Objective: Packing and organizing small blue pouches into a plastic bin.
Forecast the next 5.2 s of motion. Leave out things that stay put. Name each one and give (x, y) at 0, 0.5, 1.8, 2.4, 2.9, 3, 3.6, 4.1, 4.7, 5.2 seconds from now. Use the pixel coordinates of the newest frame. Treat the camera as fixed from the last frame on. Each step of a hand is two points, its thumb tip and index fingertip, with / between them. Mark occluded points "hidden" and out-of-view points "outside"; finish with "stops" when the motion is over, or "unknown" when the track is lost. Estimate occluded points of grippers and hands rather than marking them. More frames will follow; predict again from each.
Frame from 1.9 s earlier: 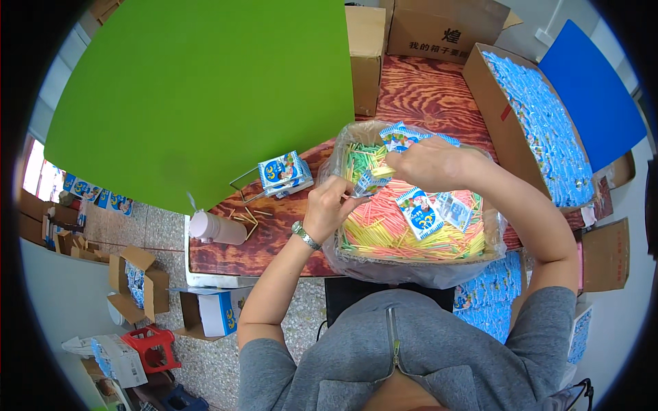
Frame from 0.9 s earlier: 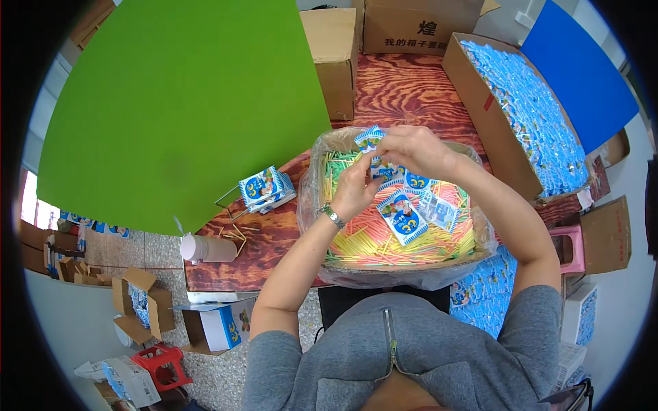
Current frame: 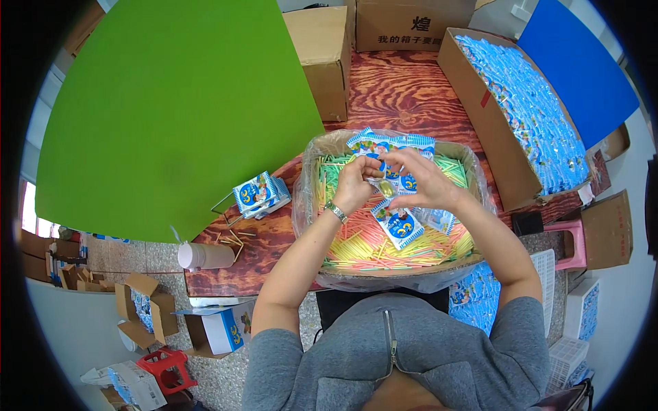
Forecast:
blue candy pouch: (383, 185) (389, 165) (384, 163) stops
blue candy pouch: (437, 219) (437, 219) (443, 207) (379, 183) (359, 199) (357, 200) (344, 214) (319, 189) (303, 190) (303, 188)
left hand: (378, 184)/(378, 166) (377, 175)/(377, 154) (414, 210)/(426, 192) (364, 182)/(366, 186) (354, 193)/(353, 200) (352, 194)/(352, 198) (342, 195)/(343, 191) (323, 187)/(318, 191) (313, 196)/(298, 206) (316, 195)/(300, 206)
right hand: (391, 207)/(382, 157) (400, 153)/(395, 137) (436, 200)/(430, 193) (411, 147)/(397, 154) (360, 171)/(368, 168) (361, 168)/(368, 165) (349, 188)/(349, 172) (317, 175)/(312, 159) (352, 221)/(350, 216) (365, 217)/(365, 212)

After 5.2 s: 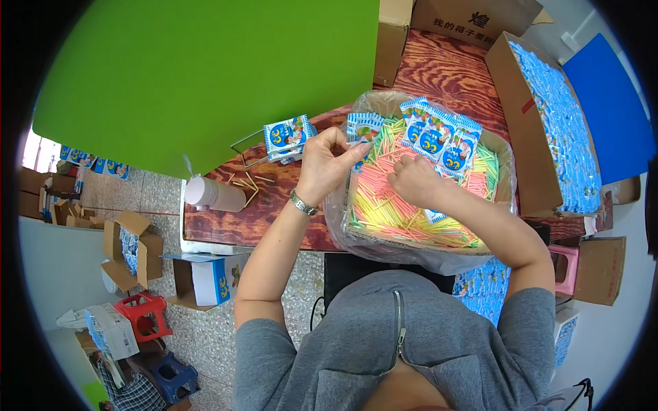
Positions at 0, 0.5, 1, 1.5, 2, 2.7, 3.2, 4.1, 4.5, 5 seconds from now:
blue candy pouch: (363, 135) (365, 135) (360, 129) (354, 131) (356, 132) (359, 140) (370, 139) (422, 132) (432, 137) (432, 137)
blue candy pouch: (435, 213) (435, 213) (435, 213) (435, 213) (435, 213) (435, 213) (435, 213) (435, 213) (435, 213) (441, 195)
bunch of pink candy sticks: hidden hidden hidden hidden hidden (407, 129) (384, 119) hidden hidden hidden
left hand: (367, 147)/(346, 155) (369, 149)/(348, 156) (365, 140)/(346, 151) (358, 143)/(340, 153) (360, 144)/(341, 155) (359, 152)/(342, 156) (368, 156)/(352, 153) (412, 147)/(406, 128) (407, 151)/(405, 142) (389, 148)/(387, 140)
right hand: (400, 185)/(400, 180) (393, 190)/(392, 183) (385, 172)/(383, 167) (372, 179)/(374, 163) (367, 177)/(369, 166) (404, 135)/(414, 143) (418, 128)/(409, 120) (435, 134)/(433, 121) (440, 162)/(450, 154) (438, 184)/(449, 184)

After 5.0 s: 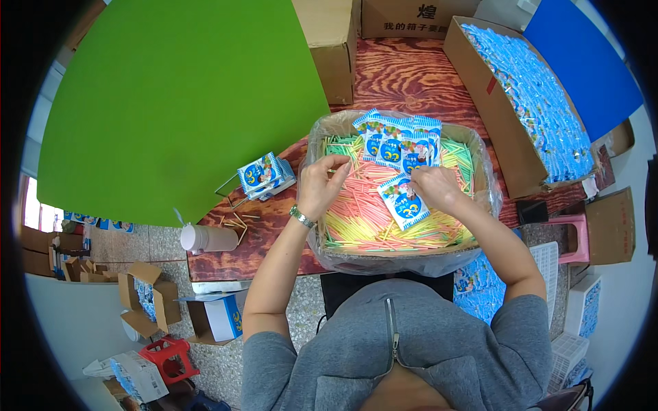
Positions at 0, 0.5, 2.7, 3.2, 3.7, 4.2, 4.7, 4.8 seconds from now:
blue candy pouch: (403, 201) (403, 203) (303, 173) (323, 172) (330, 176) (346, 171) (385, 155) (388, 154)
bunch of pink candy sticks: hidden hidden hidden (358, 148) (346, 160) hidden hidden hidden
left hand: (348, 167)/(345, 160) (388, 209)/(387, 199) (320, 180)/(305, 190) (331, 185)/(317, 188) (336, 185)/(321, 184) (350, 174)/(343, 168) (382, 174)/(376, 160) (384, 175)/(378, 163)
right hand: (408, 189)/(420, 186) (407, 195)/(420, 195) (361, 186)/(362, 183) (352, 159)/(366, 157) (350, 168)/(360, 152) (362, 179)/(329, 135) (389, 160)/(379, 104) (397, 161)/(390, 108)

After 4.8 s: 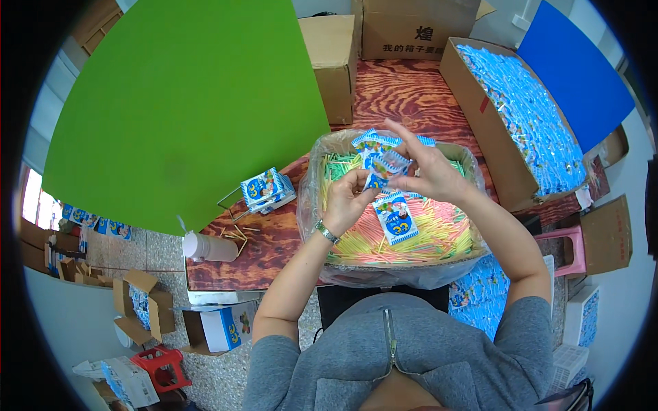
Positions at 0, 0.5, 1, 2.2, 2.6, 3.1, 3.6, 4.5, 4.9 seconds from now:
blue candy pouch: (385, 170) (425, 178) (412, 180) stops
blue candy pouch: (396, 219) (396, 219) (400, 221) (408, 209) (395, 190) (327, 182) (322, 183) (343, 165) (343, 180)
bunch of pink candy sticks: hidden hidden hidden hidden hidden hidden hidden (361, 203) (369, 167)
left hand: (380, 190)/(376, 179) (374, 201)/(373, 192) (378, 212)/(378, 199) (403, 209)/(403, 204) (394, 197)/(386, 202) (335, 189)/(325, 195) (331, 190)/(326, 193) (352, 174)/(345, 178) (348, 191)/(333, 191)
right hand: (393, 176)/(387, 127) (423, 167)/(416, 151) (401, 202)/(408, 192) (420, 190)/(421, 186) (404, 179)/(403, 171) (358, 205)/(362, 198) (351, 211)/(355, 210) (361, 210)/(364, 214) (372, 175)/(379, 167)

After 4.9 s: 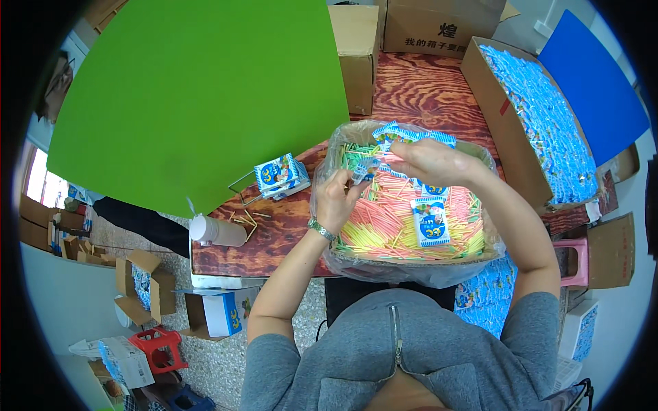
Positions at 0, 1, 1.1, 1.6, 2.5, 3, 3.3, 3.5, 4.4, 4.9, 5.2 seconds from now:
blue candy pouch: (364, 171) (364, 180) (367, 176) (397, 164) (441, 178) stops
blue candy pouch: (431, 222) (431, 222) (431, 222) (431, 222) (431, 224) (433, 213) (434, 205) (431, 185) (360, 183) (354, 184) (365, 183)
bunch of pink candy sticks: (391, 159) (374, 169) (370, 168) hidden hidden hidden hidden hidden hidden hidden hidden
bunch of pink candy sticks: hidden hidden hidden hidden hidden hidden hidden hidden hidden (389, 210) (401, 171)
left hand: (366, 182)/(351, 181) (368, 190)/(361, 178) (372, 191)/(363, 174) (397, 179)/(389, 157) (414, 206)/(415, 196) (423, 203)/(417, 190) (424, 202)/(419, 207) (420, 192)/(418, 198) (357, 192)/(348, 194) (359, 192)/(349, 195) (363, 195)/(349, 194)
right hand: (394, 168)/(400, 160) (389, 183)/(392, 161) (384, 180)/(376, 152) (392, 164)/(390, 147) (431, 209)/(447, 206) (452, 199)/(456, 197) (439, 195)/(443, 194) (437, 177)/(437, 175) (387, 230)/(400, 215) (395, 218)/(400, 214) (402, 183)/(409, 187)

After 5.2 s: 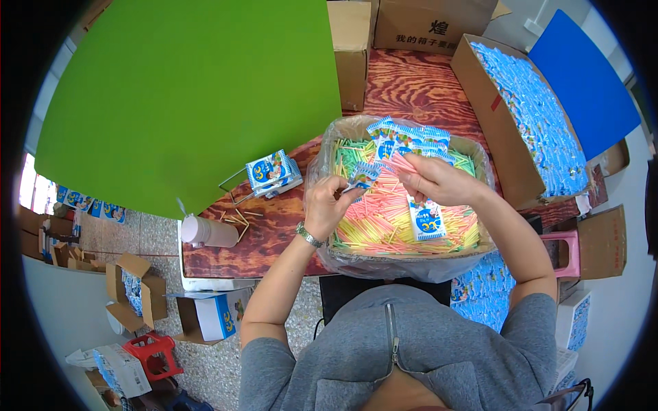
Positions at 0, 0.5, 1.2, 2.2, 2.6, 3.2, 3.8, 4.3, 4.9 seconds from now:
blue candy pouch: (362, 178) (362, 180) (362, 181) (357, 138) stops
blue candy pouch: (427, 219) (427, 219) (427, 219) (425, 216) (430, 210) (368, 183) (355, 180) stops
bunch of pink candy sticks: (399, 165) (382, 169) (377, 169) hidden hidden hidden hidden hidden hidden
bunch of pink candy sticks: hidden hidden hidden hidden hidden hidden hidden (388, 183) (372, 168)
left hand: (359, 191)/(344, 190) (361, 190)/(347, 189) (365, 190)/(361, 181) (354, 132)/(343, 131) (366, 145)/(348, 127) (365, 190)/(357, 193) (356, 192)/(342, 196) (352, 193)/(338, 195) (355, 194)/(341, 191)
right hand: (400, 177)/(407, 181) (388, 175)/(402, 178) (389, 182)/(382, 156) (424, 207)/(442, 204) (439, 195)/(440, 189) (373, 174)/(375, 168) (379, 226)/(387, 225) (391, 192)/(395, 204) (385, 177)/(396, 172)

